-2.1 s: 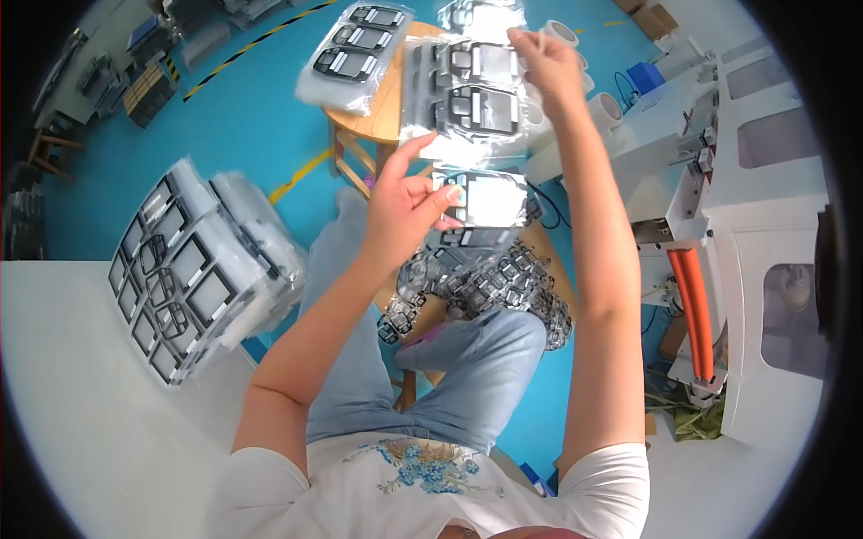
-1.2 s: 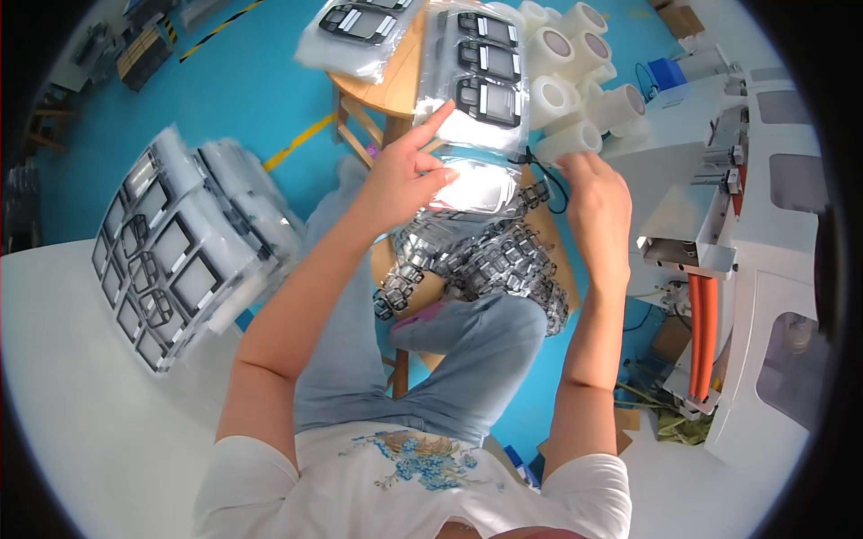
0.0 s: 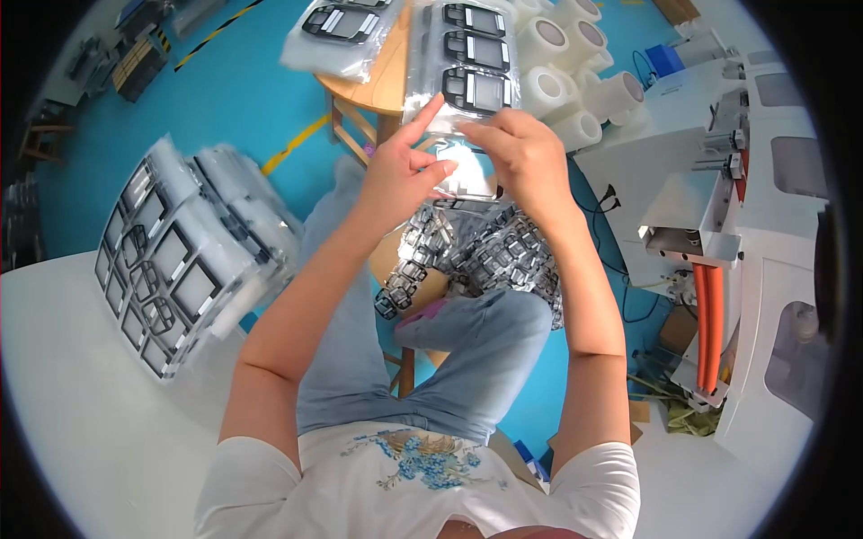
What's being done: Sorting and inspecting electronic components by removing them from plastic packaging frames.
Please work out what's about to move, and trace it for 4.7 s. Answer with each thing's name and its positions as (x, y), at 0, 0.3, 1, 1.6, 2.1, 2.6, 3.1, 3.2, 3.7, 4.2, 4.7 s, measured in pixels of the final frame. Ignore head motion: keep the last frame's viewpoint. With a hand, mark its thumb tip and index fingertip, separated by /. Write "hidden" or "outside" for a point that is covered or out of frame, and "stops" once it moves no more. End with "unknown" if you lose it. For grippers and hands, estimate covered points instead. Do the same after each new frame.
long clear film strip with black frames: (467, 172) (470, 183) (622, 342) (665, 431) (500, 276) (459, 291) (411, 322) (399, 291) (490, 282) (518, 361) (514, 381)
small white-handled cutting blade: (565, 111) (572, 177) (720, 471) hidden (563, 365) (489, 318) (481, 304) (480, 302) (551, 318) (670, 367) (590, 377)
left hand: (451, 168)/(435, 104) (443, 176)/(428, 108) (500, 295)/(533, 259) (529, 348)/(563, 292) (463, 187)/(446, 187) (462, 323)/(483, 239) (435, 384)/(459, 345) (412, 329)/(414, 281) (356, 288)/(386, 287) (375, 335)/(364, 334) (481, 365)/(525, 261)
right hand: (486, 147)/(468, 127) (581, 190)/(578, 175) (710, 430)/(704, 432) unknown

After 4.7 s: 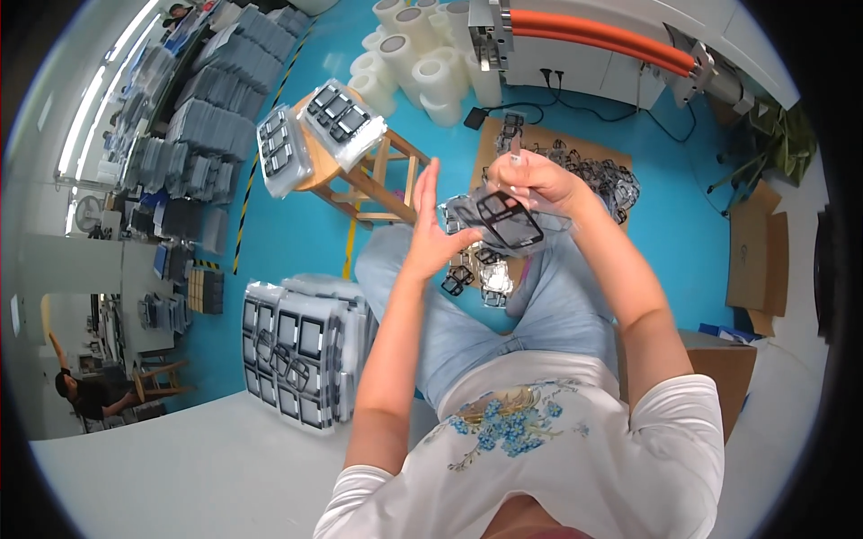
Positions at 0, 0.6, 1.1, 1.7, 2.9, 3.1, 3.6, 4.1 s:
long clear film strip with black frames: (499, 220) (466, 227) (393, 157) (396, 156) (397, 164) (383, 136) (396, 160) (397, 161)
small white-handled cutting blade: (516, 159) (509, 187) (409, 77) (342, 60) (429, 130) (388, 65) (368, 80) hidden
left hand: (489, 238)/(432, 159) (435, 232)/(438, 235) (428, 215)/(418, 194) (376, 170)/(350, 163) (379, 177)/(346, 149) (408, 194)/(390, 170) (383, 163)/(349, 148) (381, 160)/(351, 148)
right hand: (501, 166)/(525, 191) (494, 236)/(465, 178) (366, 108)/(373, 110) (325, 82)/(337, 64) (426, 157)/(421, 144) (374, 103)/(379, 98) (373, 88)/(368, 86) (388, 138)/(376, 139)

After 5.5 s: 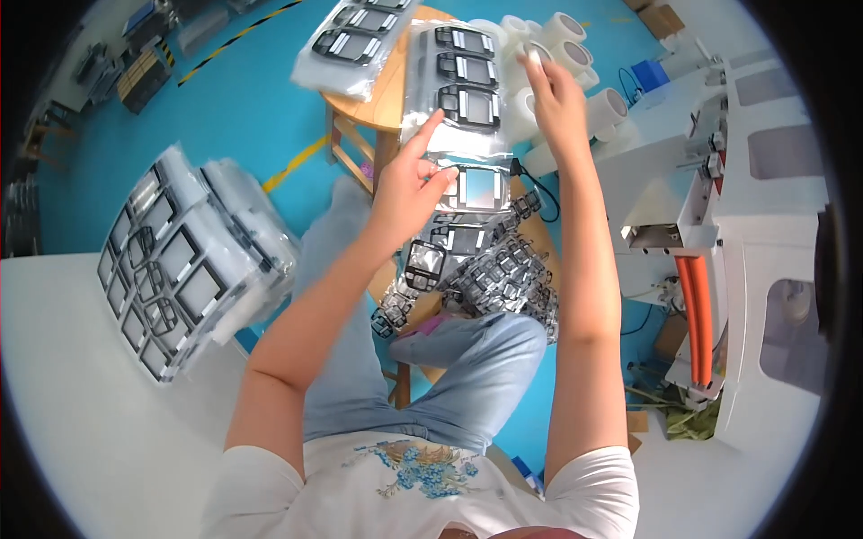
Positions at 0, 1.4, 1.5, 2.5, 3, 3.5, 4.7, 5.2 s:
long clear film strip with black frames: (473, 187) (520, 299) (518, 302) (501, 270) (733, 321) (726, 348) (471, 199) (487, 210)
small white-handled cutting blade: (534, 57) (587, 284) (577, 257) (611, 263) hidden hidden hidden (542, 226)
left hand: (449, 176)/(433, 118) (465, 322)/(486, 290) (449, 332)/(449, 313) (479, 278)/(491, 267) (584, 365)/(593, 336) unknown
right hand: (522, 62)/(522, 63) (580, 274)/(572, 240) (575, 263)/(569, 244) (544, 276)/(553, 236) unknown

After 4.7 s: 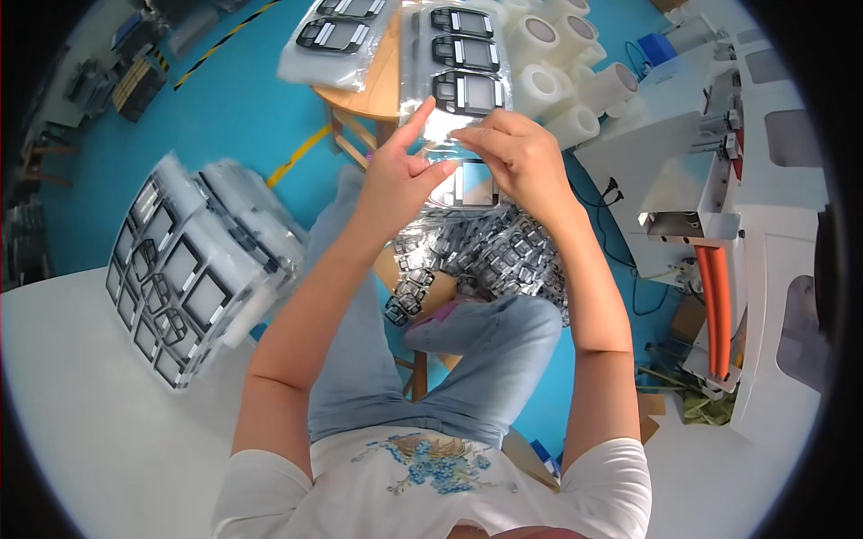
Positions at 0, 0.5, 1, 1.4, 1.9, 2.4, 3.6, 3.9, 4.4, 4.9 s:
long clear film strip with black frames: (465, 185) (480, 197) (481, 179) (470, 180) (476, 192) (501, 178) (492, 264) (480, 262) (511, 280) (511, 280)
small white-handled cutting blade: hidden (541, 210) (552, 25) (537, 155) (566, 166) hidden (538, 271) (517, 286) (553, 282) hidden
left hand: (449, 168)/(423, 108) (455, 191)/(433, 126) (459, 162)/(419, 102) (454, 165)/(427, 106) (455, 179)/(430, 113) (465, 181)/(431, 118) (465, 257)/(462, 194) (399, 299)/(400, 272) (397, 305)/(391, 300) (411, 307)/(408, 299)
right hand: (477, 149)/(459, 133) (507, 214)/(515, 198) (521, 23)/(528, 24) (499, 143)/(490, 127) (548, 184)/(552, 167) (538, 5)/(544, 3) (505, 272)/(511, 268) (501, 275)/(497, 285) (553, 287)/(551, 285) (706, 171)/(702, 174)

